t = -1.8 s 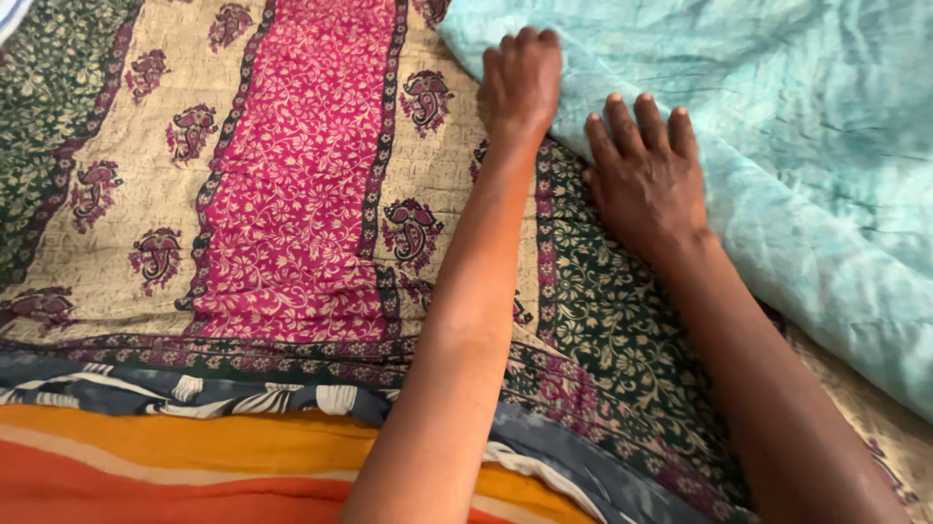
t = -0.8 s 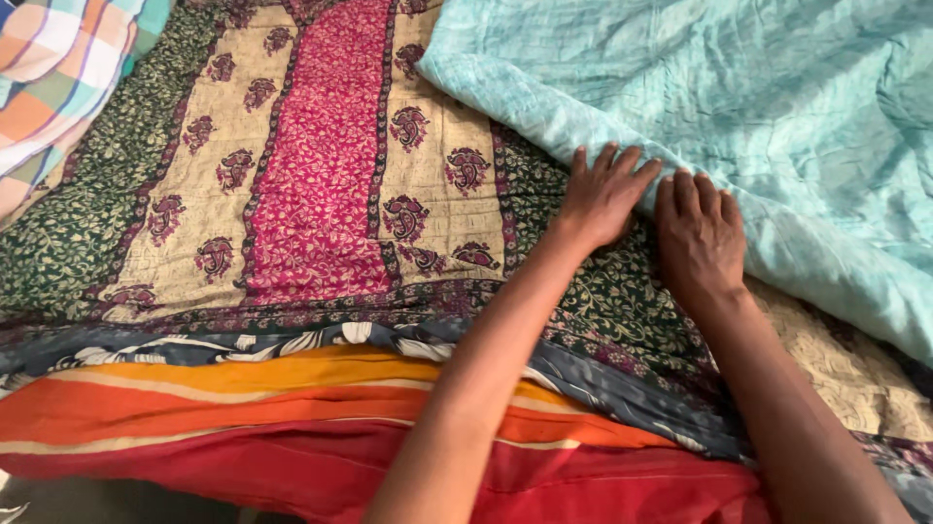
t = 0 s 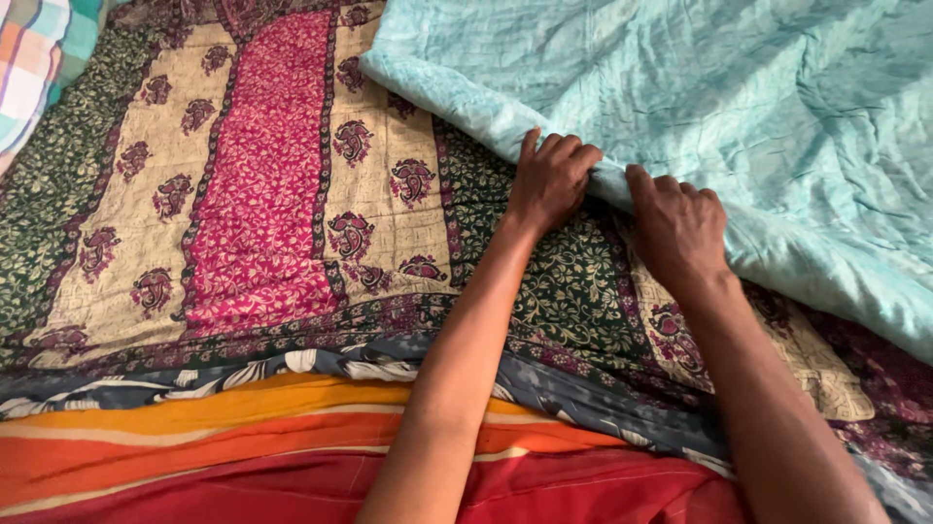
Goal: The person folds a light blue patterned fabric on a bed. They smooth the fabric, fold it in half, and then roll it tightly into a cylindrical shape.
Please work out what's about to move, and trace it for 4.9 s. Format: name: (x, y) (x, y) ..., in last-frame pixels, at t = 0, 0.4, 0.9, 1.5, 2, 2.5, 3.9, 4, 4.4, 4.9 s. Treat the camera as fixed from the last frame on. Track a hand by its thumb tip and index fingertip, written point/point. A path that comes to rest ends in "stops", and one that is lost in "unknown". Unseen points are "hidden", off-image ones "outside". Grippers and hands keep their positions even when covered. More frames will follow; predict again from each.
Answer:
light blue patterned fabric: (707, 124) (717, 128) (719, 108) (707, 113) (723, 111) (726, 106) (762, 105) (759, 99) (765, 101) (784, 94)
left hand: (584, 165)/(596, 155) (584, 164)/(591, 168) (632, 116)/(629, 110) (609, 197)/(629, 150) (639, 149)/(647, 138) (666, 188)/(689, 141) (754, 158)/(770, 132) (756, 174)/(772, 136) (764, 158)/(769, 132) (759, 157)/(760, 138)
right hand: (646, 210)/(637, 174) (642, 199)/(649, 171) (638, 217)/(646, 174) (672, 193)/(675, 179) (691, 193)/(704, 148) (727, 207)/(725, 155) (780, 172)/(788, 169) (782, 169)/(789, 167) (772, 194)/(786, 159) (798, 199)/(802, 158)

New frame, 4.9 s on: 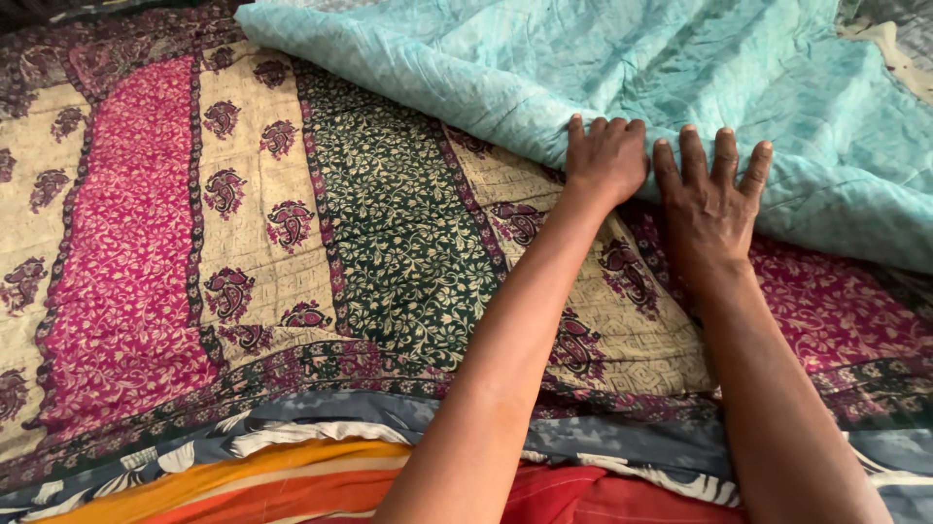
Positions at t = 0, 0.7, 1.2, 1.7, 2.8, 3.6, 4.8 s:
light blue patterned fabric: (641, 87) (665, 81) (677, 75) (687, 63) (702, 71) (686, 75) (691, 73)
left hand: (634, 149)/(634, 130) (689, 220)/(727, 131) (770, 176)/(792, 131) (807, 235)/(853, 164) (903, 224)/outside outside (881, 249)/(884, 182)
right hand: (673, 186)/(667, 147) (746, 187)/(748, 152) (812, 189)/(826, 161) (924, 221)/outside outside outside outside

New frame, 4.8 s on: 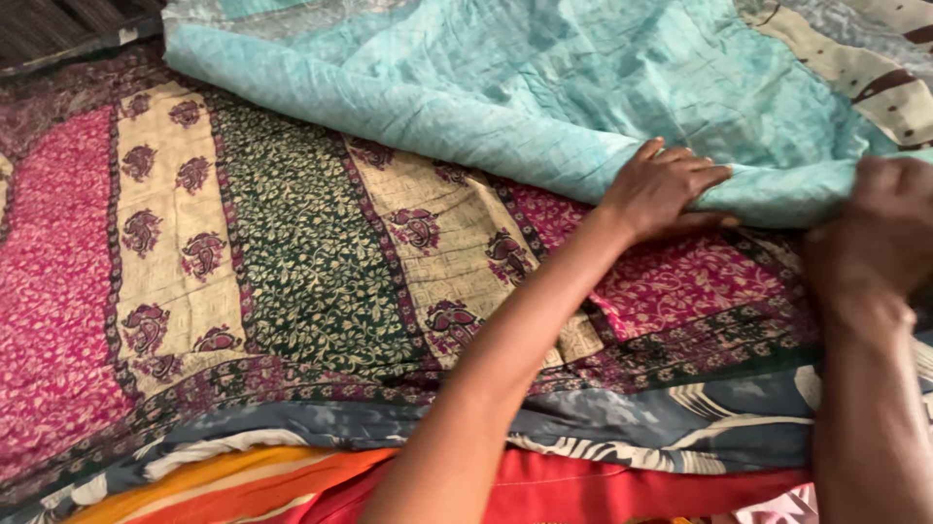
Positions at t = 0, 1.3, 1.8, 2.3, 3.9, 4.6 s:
light blue patterned fabric: (554, 87) (533, 101) (521, 99) (502, 108) (457, 123) (478, 128)
left hand: (732, 224)/(731, 165) (555, 190)/(548, 126) (519, 184)/(513, 121) (466, 164)/(469, 116) (362, 137)/(374, 113) (373, 119)/(349, 89)
right hand: (817, 230)/(835, 175) (547, 198)/(559, 136) (508, 185)/(502, 127) (472, 181)/(467, 127) (404, 153)/(431, 140) (416, 165)/(395, 128)

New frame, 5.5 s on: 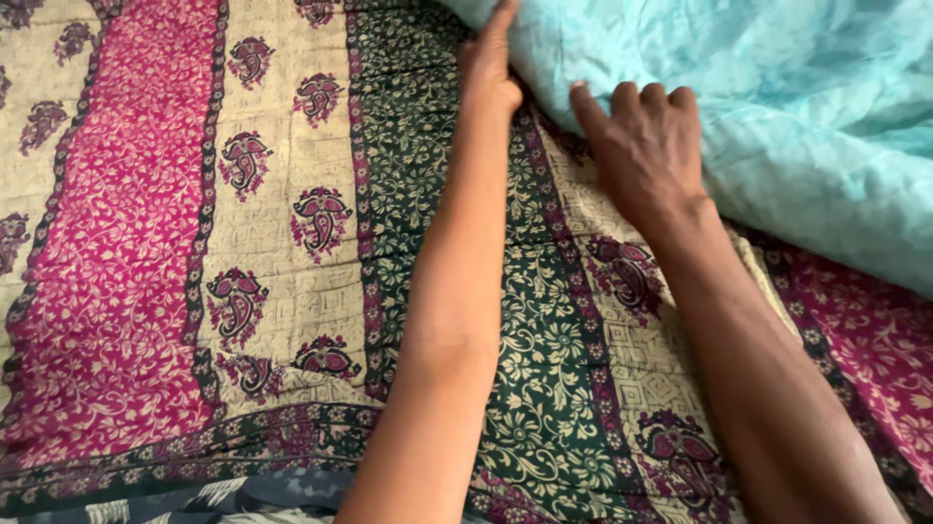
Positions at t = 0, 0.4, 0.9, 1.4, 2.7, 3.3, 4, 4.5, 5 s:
light blue patterned fabric: (744, 95) (713, 115) (683, 121) (646, 135) (485, 133) (435, 142) (408, 148) (444, 149) (511, 158)
left hand: outside/(506, 13) (418, 8)/(427, 8) (344, 41)/(356, 28) (331, 49)/(338, 45) (171, 88)/(185, 72) (84, 148)/(14, 168) (242, 145)/(214, 121) (245, 162)/(207, 135) (404, 182)/(391, 170)
right hand: (616, 129)/(579, 85) (575, 167)/(528, 135) (573, 190)/(527, 159) (443, 181)/(413, 131) (373, 225)/(302, 203) (269, 248)/(196, 233) (266, 272)/(194, 236) (305, 288)/(279, 229) (405, 298)/(389, 227)

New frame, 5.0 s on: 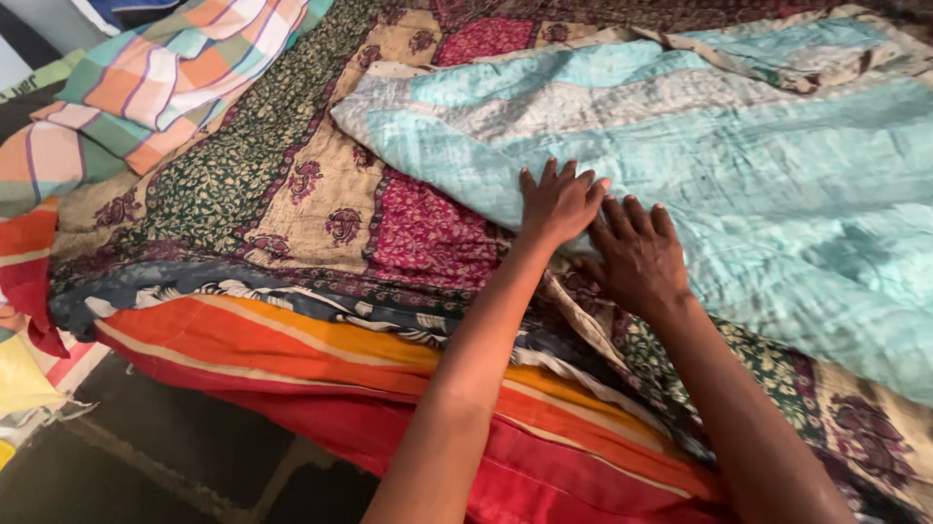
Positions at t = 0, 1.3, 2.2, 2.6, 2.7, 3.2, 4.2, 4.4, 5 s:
light blue patterned fabric: (700, 182) (797, 219) (839, 193) (849, 203) (853, 204) (852, 182) (834, 171) (832, 184) (850, 179)
left hand: (602, 183)/(588, 176) (788, 253)/(731, 265) (773, 228)/(730, 237) (797, 258)/(777, 250) (793, 269)/(794, 248) (808, 242)/(782, 236) (816, 210)/(775, 228) (824, 214)/(777, 234) (796, 227)/(772, 229)
right hand: (583, 261)/(591, 206) (767, 311)/(811, 285) (795, 298)/(795, 252) (802, 298)/(808, 265) (805, 296)/(812, 270) (818, 281)/(836, 259) (791, 301)/(844, 216) (788, 295)/(841, 234) (807, 291)/(839, 254)

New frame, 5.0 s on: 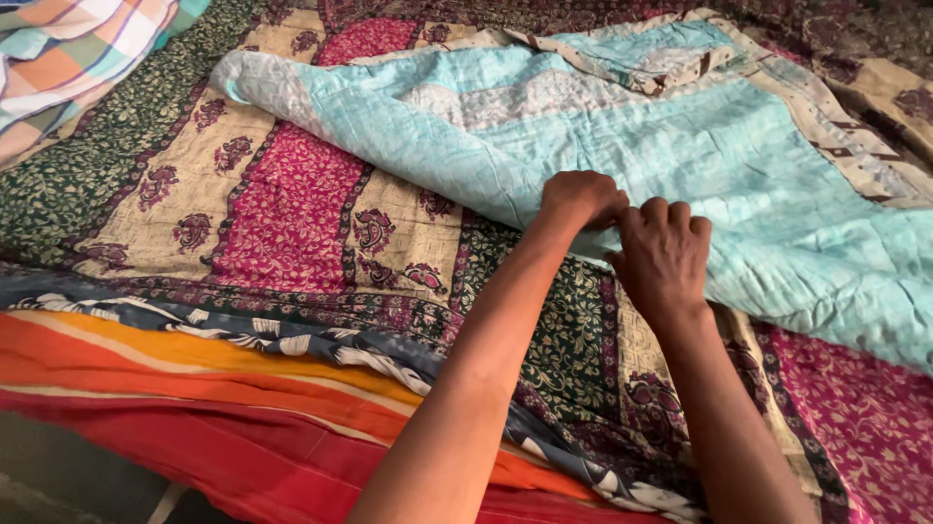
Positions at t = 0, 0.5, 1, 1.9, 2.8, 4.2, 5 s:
light blue patterned fabric: (641, 160) (648, 161) (649, 156) (649, 153) (655, 152) (661, 147) (649, 142)
left hand: (613, 206)/(600, 209) (627, 195)/(612, 199) (632, 210)/(615, 212) (647, 217)/(647, 195) (701, 252)/(703, 215) (835, 263)/(869, 205) (912, 253)/outside
right hand: (615, 259)/(632, 224) (622, 236)/(637, 229) (643, 228)/(648, 213) (672, 276)/(676, 210) (761, 277)/(775, 223) (883, 285)/(882, 228) (890, 318)/outside

